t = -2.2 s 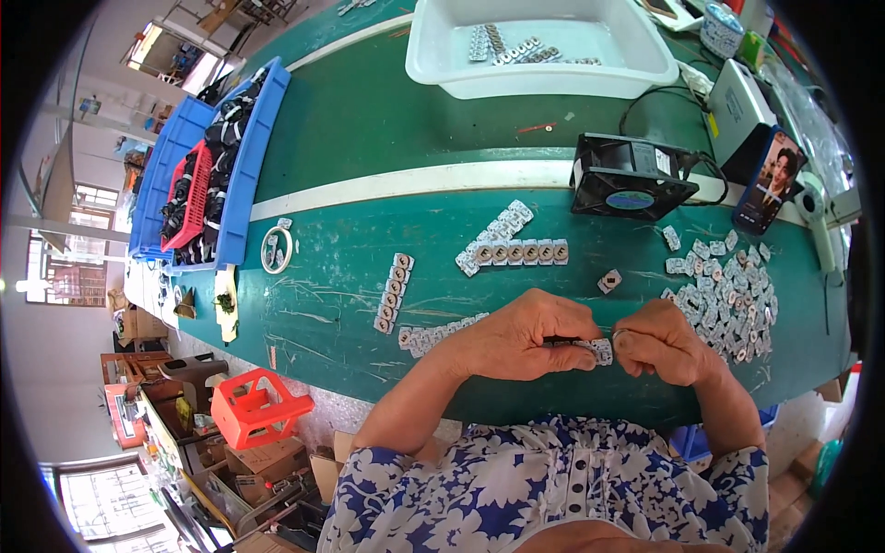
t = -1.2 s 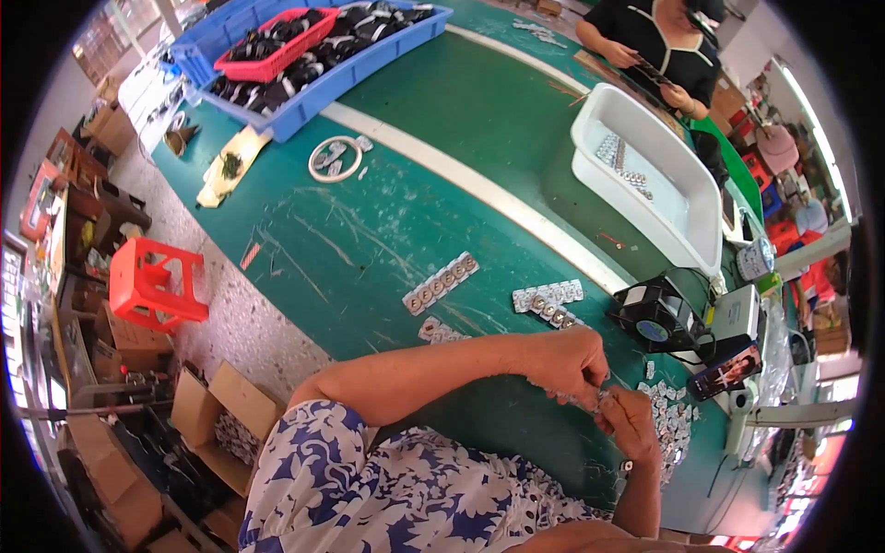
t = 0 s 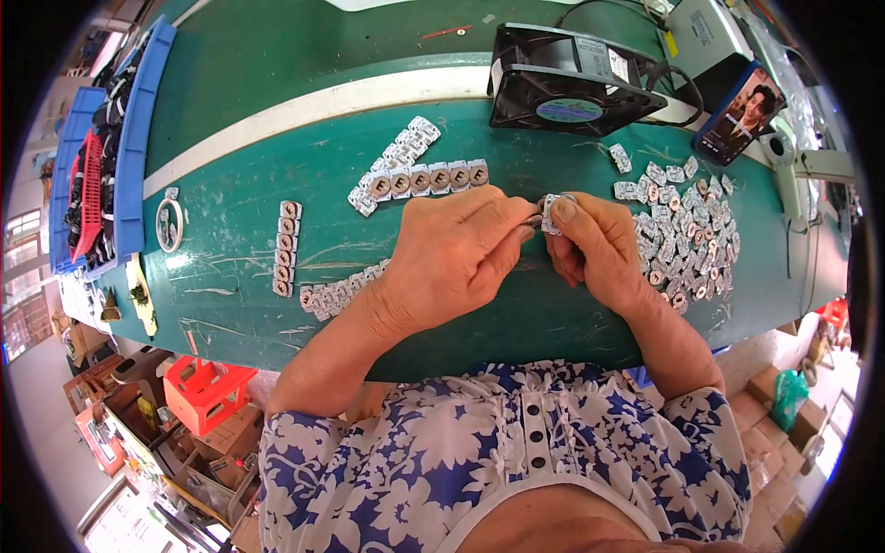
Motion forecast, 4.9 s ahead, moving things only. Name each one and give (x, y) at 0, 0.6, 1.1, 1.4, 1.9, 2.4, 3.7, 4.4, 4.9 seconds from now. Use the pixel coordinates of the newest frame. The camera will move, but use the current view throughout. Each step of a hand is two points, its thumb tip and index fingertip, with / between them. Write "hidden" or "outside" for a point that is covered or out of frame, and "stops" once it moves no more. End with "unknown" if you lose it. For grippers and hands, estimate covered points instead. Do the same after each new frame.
white circuit board strip: (539, 217) (531, 214) (544, 259) (509, 212) (548, 264) (541, 270) (541, 269) (585, 228) (574, 232)
bunch of circuit board strips: outside outside outside outside outside outside outside (407, 209) (407, 209)
left hand: (517, 232)/(525, 218) (519, 228)/(525, 219) (541, 267)/(553, 262) (518, 223)/(521, 209) (511, 175)/(503, 142) outside outside (301, 234)/(263, 184) (564, 241)/(551, 200)
right hand: (561, 203)/(559, 250) (551, 204)/(551, 243) (568, 191)/(563, 228) (556, 208)/(557, 220) (560, 204)/(577, 231) (545, 219)/(567, 239) (547, 217)/(570, 238) (620, 162)/(601, 190) (615, 175)/(585, 205)

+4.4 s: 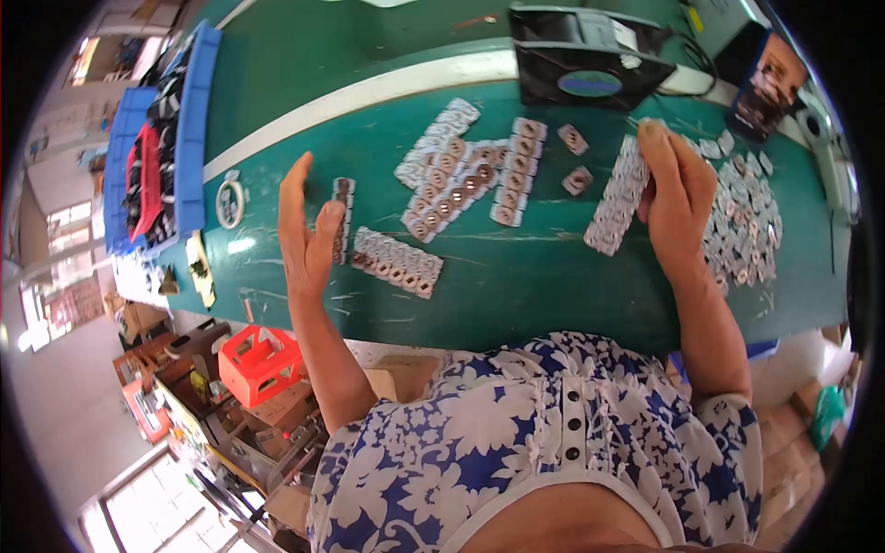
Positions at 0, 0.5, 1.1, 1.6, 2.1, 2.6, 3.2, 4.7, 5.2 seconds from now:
white circuit board strip: (618, 196) (606, 198) (568, 201) (561, 186) (575, 186) (584, 195) (558, 217) (587, 199) (585, 226)
left hand: (354, 200)/(319, 157) (595, 206)/(584, 168) (559, 200)/(567, 193) (567, 193)/(575, 186) (560, 195)/(575, 178) (570, 199)/(581, 184) (571, 228)/(562, 224) (580, 207)/(598, 186) (584, 220)/(585, 224)
right hand: (648, 131)/(632, 160) (641, 142)/(617, 174) (607, 204)/(615, 242) (613, 158)/(615, 226) (612, 179)/(615, 228) (613, 194)/(624, 223) (593, 231)/(606, 239) (612, 193)/(625, 208) (613, 208)/(621, 256)

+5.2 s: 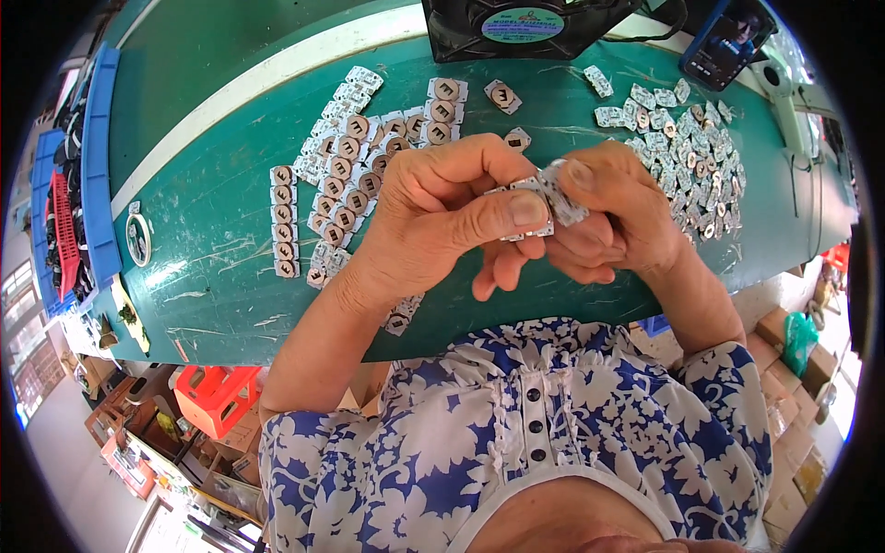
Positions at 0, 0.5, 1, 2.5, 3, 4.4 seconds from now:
white circuit board strip: (530, 205) (516, 156) (516, 145) (522, 152) (517, 159) hidden
small round metal tool: (561, 141) (557, 136) (553, 135) (553, 143) hidden (619, 112)
left hand: (529, 199)/(529, 203) (505, 171)/(509, 150) (501, 163)/(510, 143) (505, 172)/(503, 155) (491, 172)/(502, 154) (435, 111)/(399, 126)
right hand: (565, 177)/(579, 235) (555, 146)/(566, 203) (551, 146)/(576, 177) (556, 148)/(564, 205) (539, 190)/(560, 196) (583, 132)/(588, 165)

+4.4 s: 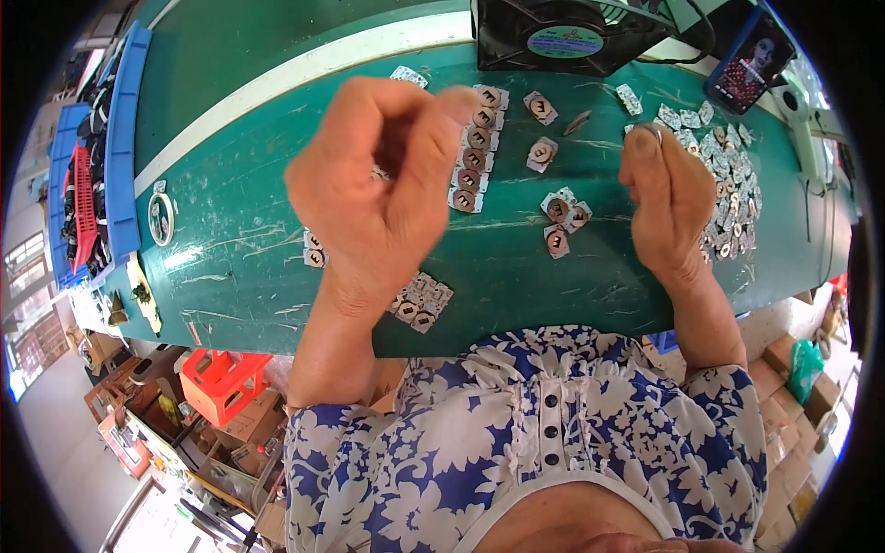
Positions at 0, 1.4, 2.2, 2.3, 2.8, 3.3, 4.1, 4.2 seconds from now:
small round metal tool: (647, 131) (599, 174) (619, 155) (619, 156) (601, 181) hidden hidden hidden
white circuit board strip: (477, 149) (493, 132) (508, 146) (511, 147) (540, 207) (529, 156) (526, 137) (532, 139)
left hand: (485, 118)/(451, 128) (506, 155)/(491, 108) (500, 157)/(491, 142) (496, 156)/(484, 146) (564, 241)/(563, 206) (543, 181)/(548, 175) (533, 172)/(539, 155) (531, 168)/(536, 149)
right hand: (614, 148)/(616, 180) (605, 166)/(593, 215) (617, 155)/(603, 203) (617, 153)/(605, 203) (602, 183)/(599, 223) (597, 133)/(588, 197) (582, 157)/(593, 196) (580, 162)/(594, 196)

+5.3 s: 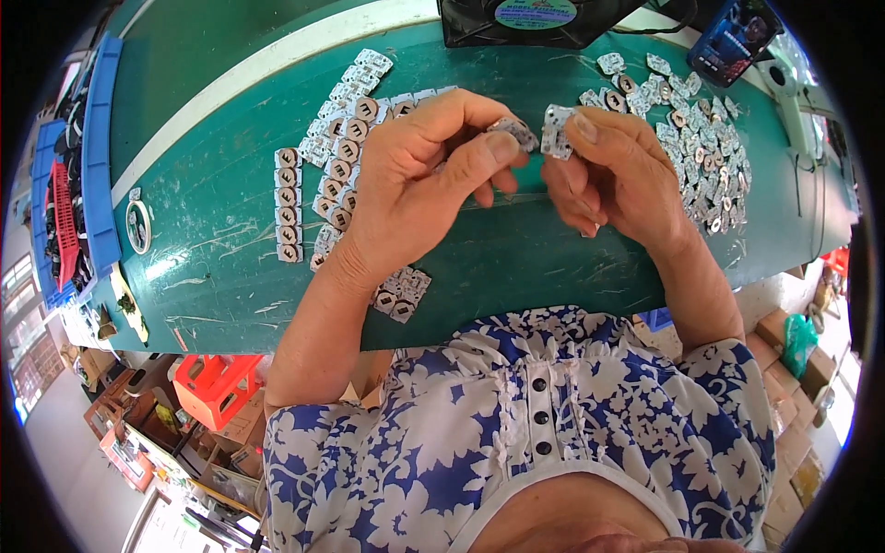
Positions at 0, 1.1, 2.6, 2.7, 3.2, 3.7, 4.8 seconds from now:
small round metal tool: hidden (581, 131) (564, 121) (558, 143) (578, 147) hidden (558, 143)
white circuit board strip: (509, 134) (527, 148) (507, 130) (526, 140) (537, 164) (547, 186) (520, 125)
left hand: (515, 146)/(520, 137) (530, 160)/(550, 137) (506, 148)/(515, 136) (505, 143)/(515, 132) (535, 173)/(553, 147) (531, 186)/(541, 175) (504, 139)/(521, 122)
right hand: (579, 115)/(581, 190) (580, 133)/(596, 171) (561, 134)/(574, 171) (557, 147)/(575, 173) (573, 161)/(585, 190) (572, 170)/(583, 210) (549, 151)/(569, 167)

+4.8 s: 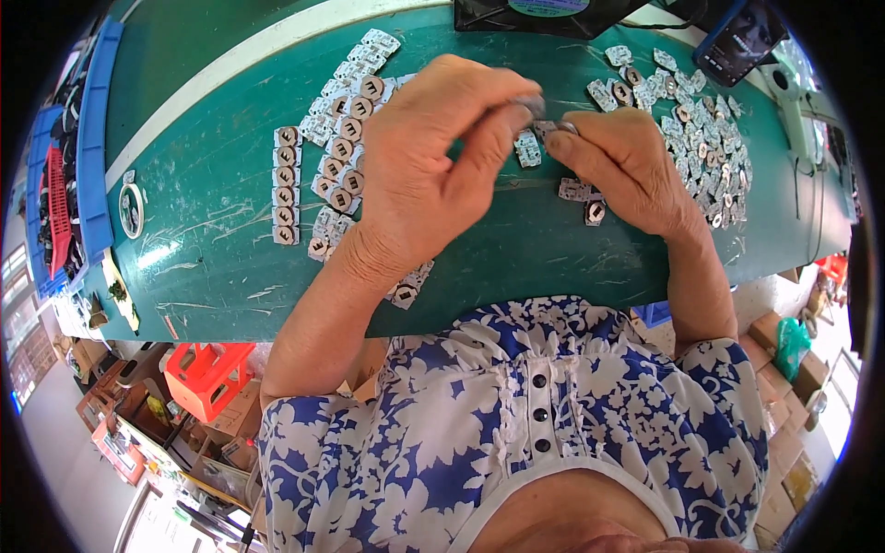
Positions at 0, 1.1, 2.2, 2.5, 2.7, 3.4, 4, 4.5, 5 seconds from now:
small round metal tool: (566, 129) hidden hidden hidden hidden hidden (587, 100) (560, 153) (577, 123)
white circuit board strip: (528, 108) (525, 113) (547, 140) (553, 142) (553, 138) (556, 134) hidden hidden hidden
white circuit board strip: (429, 86) (429, 86) (429, 86) (429, 86) (429, 86) (429, 86) (446, 93) (470, 89) (530, 122)
left hand: (513, 121)/(530, 104) (517, 113)/(533, 93) (523, 143)/(541, 132) (542, 142)/(555, 118) (539, 135)/(555, 114) (532, 141)/(525, 124) (419, 114)/(425, 78) (430, 108)/(461, 80) (507, 149)/(549, 143)
right hand: (558, 135)/(575, 153) (585, 96)/(610, 178) (560, 143)/(569, 167) (554, 152)/(549, 174) (572, 130)/(566, 193) (581, 103)/(599, 171) (578, 112)/(588, 136) (543, 177)/(571, 175) (576, 121)/(583, 197)

